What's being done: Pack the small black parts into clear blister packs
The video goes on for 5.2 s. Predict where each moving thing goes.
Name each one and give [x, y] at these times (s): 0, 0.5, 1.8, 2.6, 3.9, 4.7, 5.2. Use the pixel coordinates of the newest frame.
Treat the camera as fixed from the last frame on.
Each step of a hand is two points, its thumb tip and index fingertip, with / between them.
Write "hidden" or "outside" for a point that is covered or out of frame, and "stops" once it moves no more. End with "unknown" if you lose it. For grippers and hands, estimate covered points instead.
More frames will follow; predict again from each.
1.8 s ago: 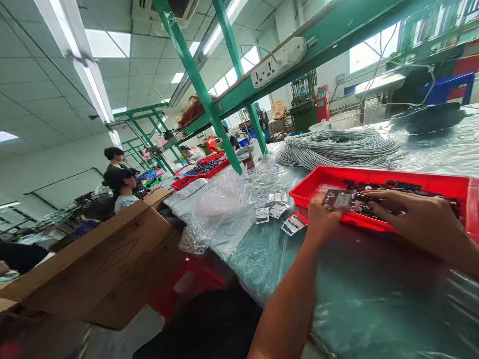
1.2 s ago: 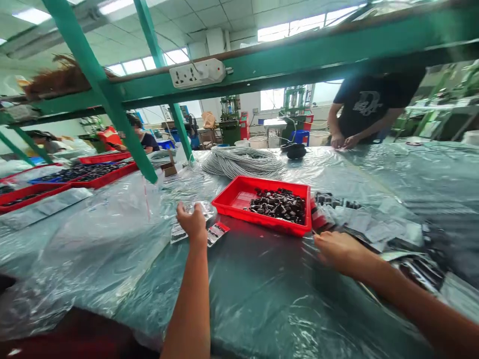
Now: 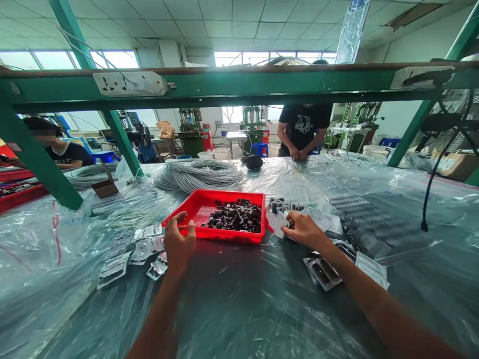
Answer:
thin wooden stick: hidden [290, 228] [284, 243] [287, 230] [290, 236] [281, 231] [294, 224]
clear blister pack with card: [278, 223] [266, 264] [269, 274] [273, 273] [276, 273] [275, 276] [271, 270]
left hand: [192, 221]/[188, 214] [264, 275]/[277, 259] [277, 289]/[270, 271] [275, 287]/[268, 269] [285, 284]/[272, 264] [282, 285]/[272, 264] [275, 282]/[263, 265]
right hand: [284, 225]/[286, 222] [283, 239]/[287, 240] [261, 232]/[273, 259] [264, 235]/[281, 252] [265, 231]/[279, 252] [262, 232]/[274, 249] [272, 228]/[287, 242]

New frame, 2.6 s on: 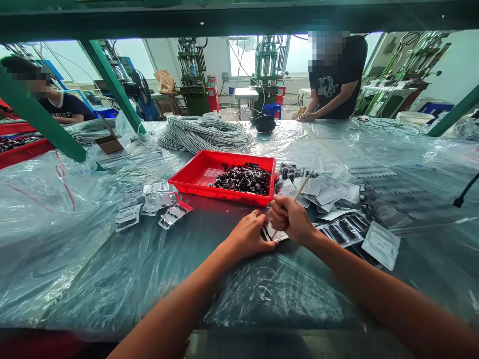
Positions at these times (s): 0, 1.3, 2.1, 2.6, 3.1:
left hand: [276, 244]/[270, 229] [286, 243]/[275, 224] [283, 243]/[275, 225] [277, 240]/[266, 225] [281, 239]/[274, 223]
right hand: [271, 197]/[287, 214] [273, 193]/[286, 214] [269, 194]/[280, 211] [281, 190]/[295, 206] [276, 190]/[285, 210]

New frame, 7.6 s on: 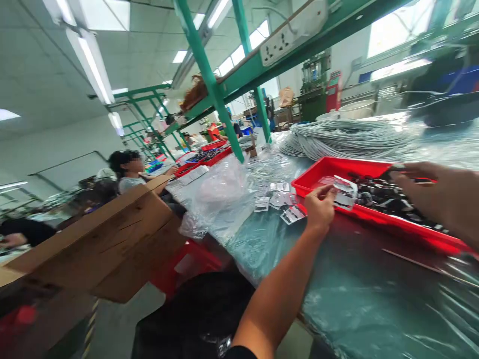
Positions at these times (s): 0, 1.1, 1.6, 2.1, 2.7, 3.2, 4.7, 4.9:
thin wooden stick: [423, 266] [423, 266] [423, 266] [423, 266] outside outside outside outside
clear blister pack with card: [341, 192] [346, 183] [323, 181] [286, 185] hidden hidden hidden hidden
clear blister pack with card: hidden hidden outside outside [454, 300] outside [478, 310] outside
left hand: [336, 190]/[336, 186] [358, 190]/[350, 178] [310, 181]/[314, 177] [273, 175]/[279, 170] [446, 325]/[440, 277] outside/[464, 292] outside outside/[476, 303]
right hand: [388, 177]/[390, 171] [349, 193]/[351, 191] [421, 161]/[410, 151] outside outside/[459, 270] outside outside outside

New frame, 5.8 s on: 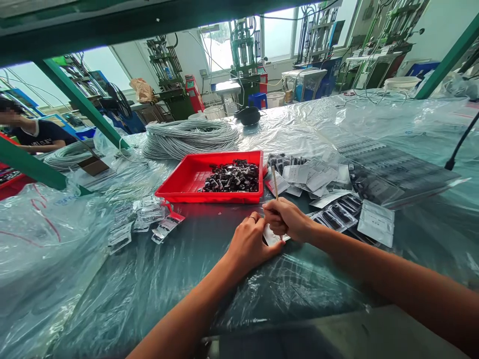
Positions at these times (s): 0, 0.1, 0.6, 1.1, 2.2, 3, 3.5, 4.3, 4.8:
thin wooden stick: [276, 196] [274, 194] [296, 196] [282, 197] [245, 232] stops
clear blister pack with card: [273, 235] [273, 235] [273, 230] [273, 229] [261, 205] [242, 198] [231, 190] [221, 189] [219, 185]
left hand: [284, 243]/[272, 226] [283, 240]/[271, 224] [276, 242]/[269, 223] [277, 242]/[271, 230] [251, 205]/[254, 203] [233, 193]/[231, 195] [233, 196]/[235, 192] [221, 190]/[219, 189] [229, 194]/[226, 191]
right hand: [262, 209]/[280, 218] [260, 210]/[278, 220] [270, 195]/[278, 217] [263, 199]/[271, 219] [260, 202]/[254, 194] [247, 174]/[243, 160] [236, 199]/[229, 184] [239, 181]/[235, 162] [237, 196]/[224, 176]

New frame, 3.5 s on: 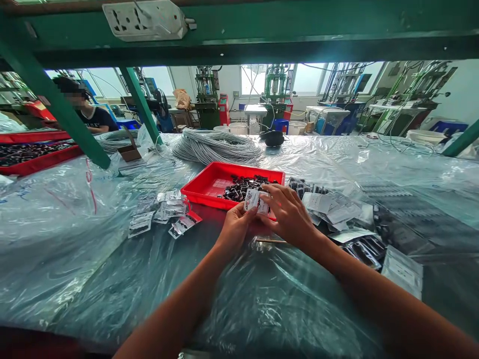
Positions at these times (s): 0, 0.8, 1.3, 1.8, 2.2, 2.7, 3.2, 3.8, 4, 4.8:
thin wooden stick: [277, 241] [277, 241] [277, 241] [277, 241] [277, 241] [282, 239] [291, 218] [323, 214] [354, 194] [320, 208]
clear blister pack with card: [257, 201] [249, 199] [248, 195] [242, 194] [189, 175] hidden hidden hidden hidden hidden
clear blister pack with card: hidden hidden hidden hidden hidden [295, 207] [312, 202] [288, 248] stops
left hand: [261, 208]/[260, 205] [249, 199]/[245, 199] [258, 205]/[252, 202] [253, 204]/[246, 203] [200, 188]/[197, 183] [186, 188]/[181, 174] [211, 190]/[209, 178] [283, 260]/[287, 241] [287, 263]/[285, 237] [290, 261]/[285, 237]
right hand: [260, 211]/[256, 195] [267, 195]/[266, 177] [261, 209]/[254, 187] [250, 211]/[252, 196] [275, 185]/[269, 178] [296, 235]/[289, 239] [297, 219]/[297, 208] [297, 228]/[292, 227] [308, 193]/[310, 216] [287, 215]/[304, 229]

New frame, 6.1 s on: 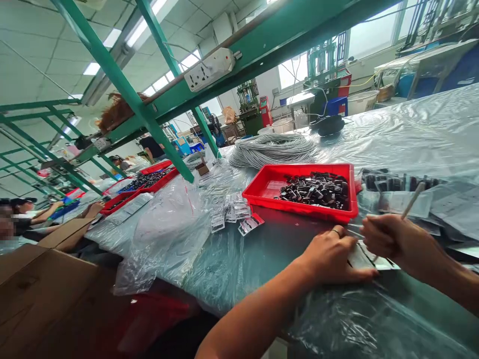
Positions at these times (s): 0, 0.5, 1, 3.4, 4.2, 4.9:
thin wooden stick: [403, 216] [411, 218] [392, 212] hidden hidden hidden
clear blister pack with card: [368, 258] [365, 252] [364, 253] [334, 223] [320, 207] [318, 209]
left hand: [385, 284]/[364, 244] [374, 271]/[359, 243] [376, 271]/[361, 246] [330, 212]/[326, 214] [327, 209]/[317, 199] [326, 213]/[315, 201]
right hand: [361, 215]/[390, 239] [367, 208]/[375, 234] [354, 211]/[367, 230] [342, 189]/[334, 174] [326, 222]/[318, 200] [321, 219]/[317, 204]

